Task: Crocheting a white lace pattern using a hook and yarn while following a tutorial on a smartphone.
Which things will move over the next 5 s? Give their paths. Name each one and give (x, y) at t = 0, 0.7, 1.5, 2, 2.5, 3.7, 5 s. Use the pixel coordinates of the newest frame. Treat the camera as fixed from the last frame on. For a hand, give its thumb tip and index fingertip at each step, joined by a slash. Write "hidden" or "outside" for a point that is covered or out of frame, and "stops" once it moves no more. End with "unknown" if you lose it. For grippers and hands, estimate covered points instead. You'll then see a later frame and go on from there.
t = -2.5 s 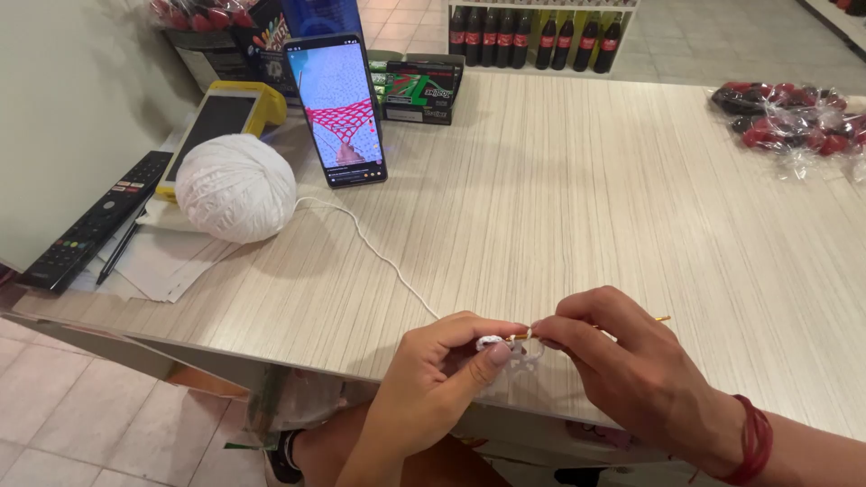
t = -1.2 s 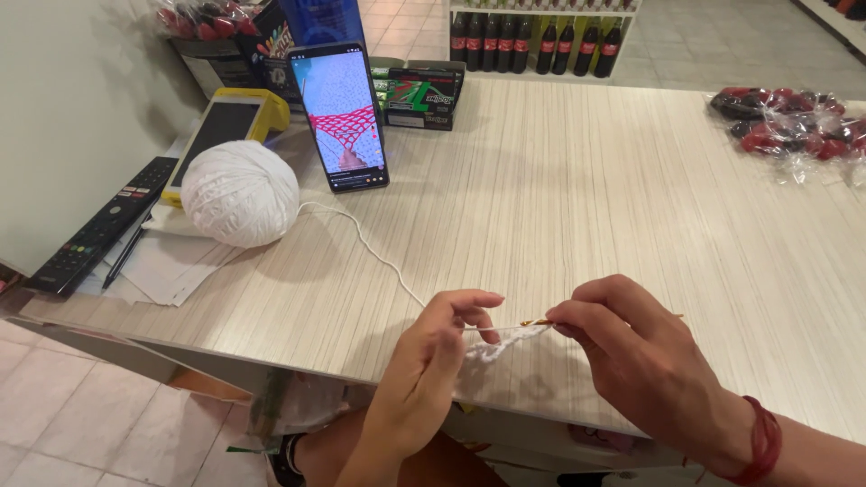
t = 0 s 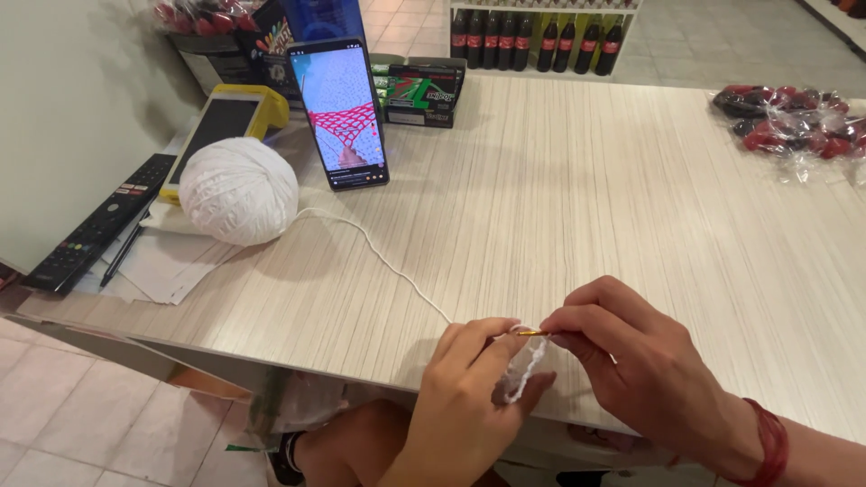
gold crochet hook: (589, 329) (596, 328) (596, 328) (589, 328) (594, 333) (597, 349) (583, 332)
white crocheted lace piece: (522, 363) (511, 349) (511, 348) (507, 360) (503, 360) (501, 346) (496, 358)
left hand: (550, 370)/(531, 332) (518, 356)/(523, 335) (521, 358)/(519, 333) (513, 362)/(520, 346) (509, 361)/(514, 344) (503, 351)/(499, 349) (527, 368)/(528, 364)
right hand: (560, 328)/(549, 325) (573, 325)/(546, 330) (555, 332)/(550, 319) (569, 333)/(537, 339) (574, 342)/(531, 343) (554, 359)/(534, 335) (553, 334)/(533, 334)

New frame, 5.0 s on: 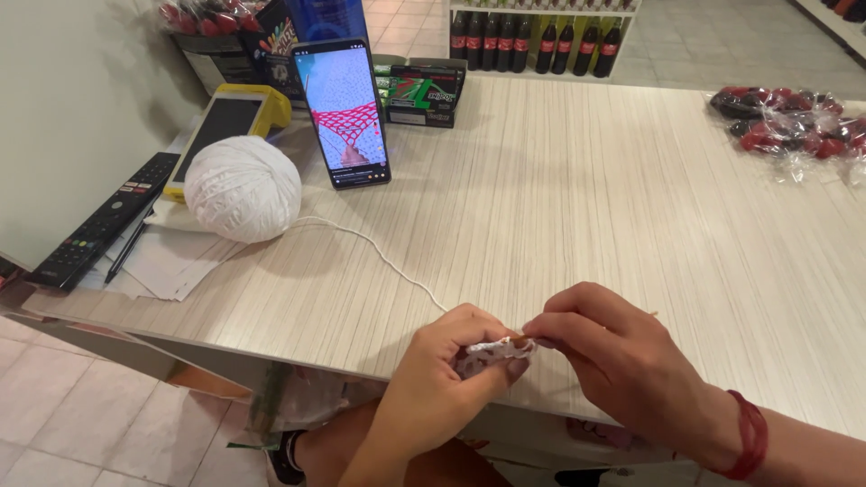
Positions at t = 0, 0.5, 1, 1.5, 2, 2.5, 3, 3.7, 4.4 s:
gold crochet hook: (583, 327) (581, 326) (580, 335) (579, 342) (578, 351) (576, 350) (586, 340) (590, 335) (584, 329)
white crocheted lace piece: (498, 353) (495, 352) (500, 353) (500, 357) (503, 380) (481, 364) (510, 337) (519, 345) (517, 356)
left hand: (528, 362)/(530, 358) (526, 372)/(517, 344) (521, 361)/(510, 353) (527, 386)/(517, 341) (509, 363)/(524, 344) (496, 327)/(505, 320) (497, 320)/(509, 325) (529, 335)/(508, 330) (514, 343)/(503, 334)
right hand: (553, 329)/(534, 329) (546, 327)/(530, 326) (540, 340)/(526, 342) (549, 347)/(521, 337) (545, 356)/(523, 346) (540, 353)/(516, 349) (541, 331)/(529, 336) (547, 328)/(533, 329) (549, 329)/(535, 326)

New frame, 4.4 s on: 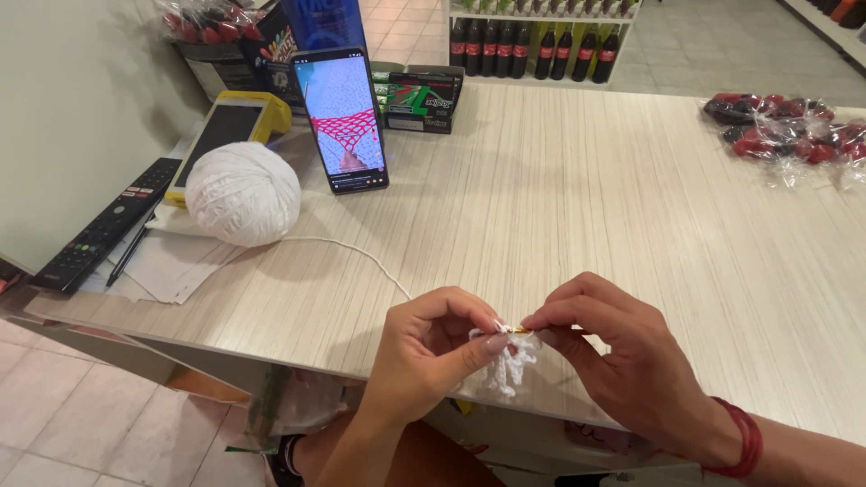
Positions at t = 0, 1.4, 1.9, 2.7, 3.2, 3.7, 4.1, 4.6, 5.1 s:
gold crochet hook: (575, 330) (578, 328) (577, 332) (546, 413) (522, 477) outside outside outside outside
white crocheted lace piece: (510, 357) (505, 352) (510, 329) (460, 433) outside outside outside outside outside
left hand: (507, 344)/(496, 335) (481, 308)/(484, 311) (503, 331)/(498, 313) (447, 482)/(480, 393) outside/(455, 458) outside outside outside outside
right hand: (542, 331)/(528, 327) (545, 329)/(531, 328) (543, 334)/(525, 335) (518, 416)/(502, 413) outside/(477, 483) outside outside outside outside

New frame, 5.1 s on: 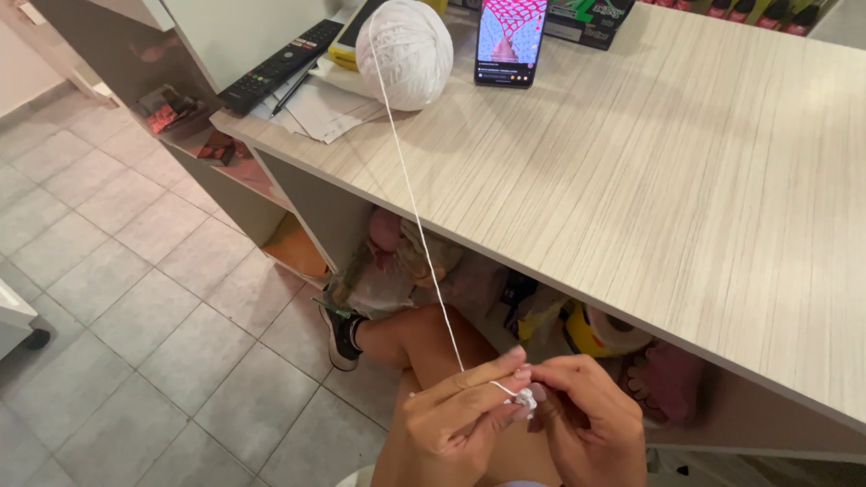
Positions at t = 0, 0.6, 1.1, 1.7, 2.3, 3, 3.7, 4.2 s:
white crocheted lace piece: (521, 399) (507, 394) (505, 402) (499, 389) stops
left hand: (527, 404)/(526, 379) (523, 412)/(514, 373) (519, 418)/(519, 374) (508, 393)/(502, 345) (514, 398)/(502, 343) (515, 409)/(503, 346) (510, 406)/(502, 349) (506, 392)/(505, 355)
right hand: (532, 384)/(522, 374) (539, 382)/(531, 370) (558, 376)/(542, 376) (542, 385)/(529, 369) (537, 382)/(529, 369) (546, 376)/(533, 365) (543, 378)/(535, 366) (562, 377)/(531, 367)

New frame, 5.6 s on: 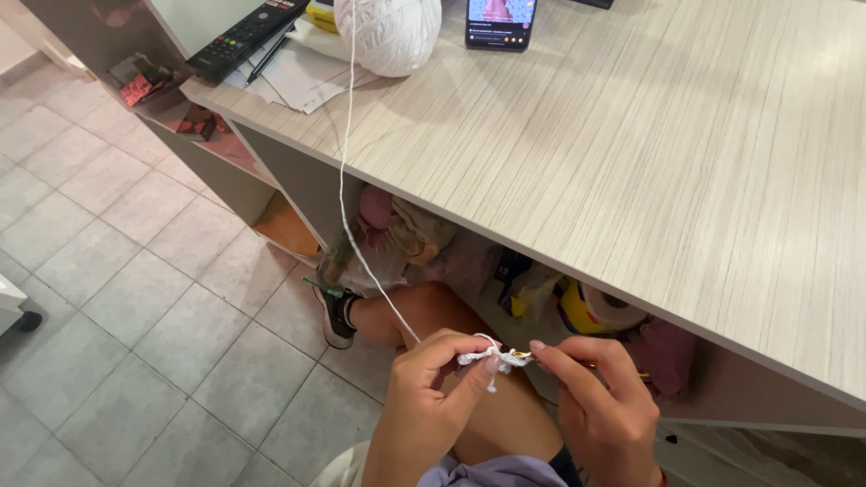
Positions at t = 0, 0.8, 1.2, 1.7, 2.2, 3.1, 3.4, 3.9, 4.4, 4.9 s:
white crocheted lace piece: (494, 361) (503, 361) (498, 362) (494, 370) (489, 368) (494, 361) (499, 360) (511, 390) (521, 397) (498, 385)
left hand: (495, 358)/(496, 352) (495, 370)/(477, 306) (492, 363)/(471, 302) (491, 372)/(478, 307) (493, 372)/(476, 306) (481, 344)/(476, 339) (492, 364)/(487, 358) (470, 344)/(494, 361) (483, 379)/(516, 382) (499, 386)/(505, 365)
right hand: (565, 355)/(537, 347) (550, 353)/(535, 340) (548, 351)/(535, 340) (554, 356)/(529, 348) (550, 363)/(523, 351) (533, 367)/(519, 359) (531, 356)/(524, 349) (543, 369)/(530, 371) (540, 374)/(526, 374) (541, 361)/(528, 351)

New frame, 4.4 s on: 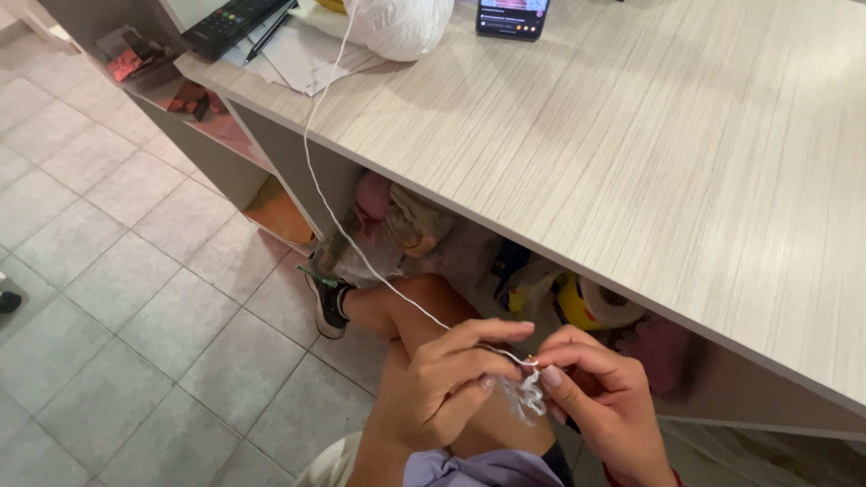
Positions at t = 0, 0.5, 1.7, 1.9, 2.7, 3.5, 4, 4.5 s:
gold crochet hook: (580, 368) (580, 358) (571, 379) (572, 383) (565, 383) (558, 386) (558, 386) (565, 395)
white crocheted lace piece: (524, 394) (500, 381) (491, 391) (491, 381) (496, 357) (493, 358) (491, 382) (494, 393)
left hand: (488, 376)/(521, 379) (501, 382)/(508, 361) (492, 370)/(499, 366) (495, 370)/(498, 355) (517, 392)/(494, 389) (498, 385)/(486, 384) (480, 388)/(478, 398) (509, 400)/(503, 387)
right hand: (543, 371)/(528, 370) (545, 358)/(531, 347) (561, 382)/(524, 366) (556, 376)/(522, 354) (526, 373)/(522, 361) (519, 379)/(512, 370) (542, 386)/(518, 379) (529, 388)/(516, 381)

